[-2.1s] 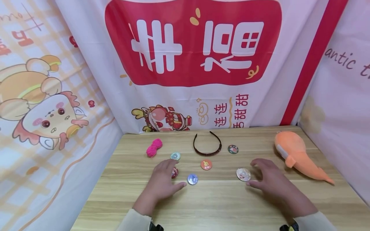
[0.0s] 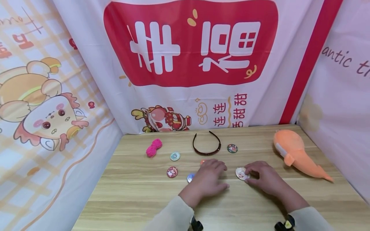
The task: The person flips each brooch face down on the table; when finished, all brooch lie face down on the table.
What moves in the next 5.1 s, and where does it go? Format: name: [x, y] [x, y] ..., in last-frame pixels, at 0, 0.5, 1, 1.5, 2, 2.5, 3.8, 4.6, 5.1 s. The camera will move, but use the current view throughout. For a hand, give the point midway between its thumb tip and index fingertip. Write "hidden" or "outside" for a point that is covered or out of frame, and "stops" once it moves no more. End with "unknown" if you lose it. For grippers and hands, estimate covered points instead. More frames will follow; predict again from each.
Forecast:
large white round brooch: [242, 173] [242, 173] [243, 174] [245, 175] [249, 177] [251, 178] [249, 174] [250, 175] [252, 177]
left hand: [225, 176] [233, 175] [237, 176] [240, 176] [244, 178] [245, 179] [241, 171] [244, 175] [248, 177]
right hand: [242, 177] [242, 177] [243, 178] [244, 178] [248, 180] [250, 180] [248, 172] [250, 174] [251, 177]

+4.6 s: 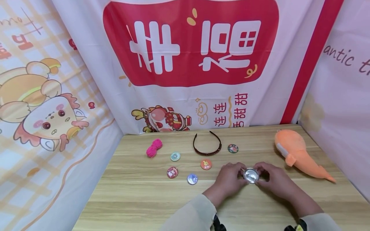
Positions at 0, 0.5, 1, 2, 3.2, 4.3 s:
left hand: [245, 175] [248, 177] [248, 177] [239, 161] [232, 150] [231, 153]

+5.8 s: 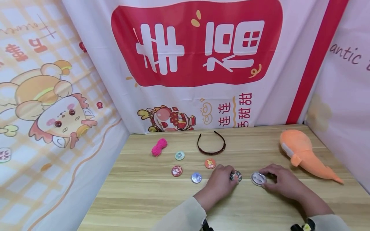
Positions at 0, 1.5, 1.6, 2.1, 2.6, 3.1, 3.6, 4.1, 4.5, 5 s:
right hand: [255, 179] [236, 180] [235, 180] [235, 178] [237, 172] [237, 174] [236, 175] [237, 177] stops

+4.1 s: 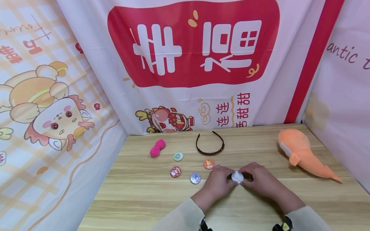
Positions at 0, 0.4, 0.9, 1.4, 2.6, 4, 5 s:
orange round brooch: [209, 164] [209, 164] [209, 164] [210, 164] [212, 165] [222, 180] [222, 181]
left hand: [234, 177] [234, 178] [229, 175] [208, 162] [210, 164] [219, 180] [217, 181]
right hand: [236, 177] [236, 178] [236, 178] [236, 178] [236, 178] [236, 179] [229, 179]

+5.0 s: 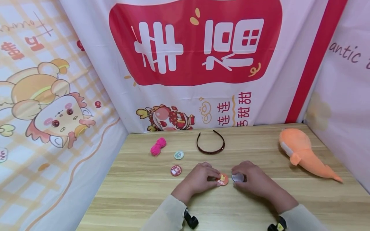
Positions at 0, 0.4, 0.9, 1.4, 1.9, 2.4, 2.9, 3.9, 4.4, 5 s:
left hand: [218, 180] [218, 180] [218, 178] [216, 171] [216, 177] [217, 178] [217, 179] [210, 175] [196, 177] [195, 177]
right hand: [229, 178] [221, 180] [220, 178] [221, 172] [221, 176] stops

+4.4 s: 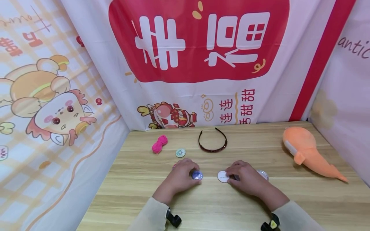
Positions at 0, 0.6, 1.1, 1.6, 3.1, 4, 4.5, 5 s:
blue round brooch: [197, 175] [198, 175] [198, 175] [201, 175] [202, 172] [205, 176] stops
right hand: [223, 177] [223, 177] [223, 177] [208, 176] [202, 170] [204, 176] stops

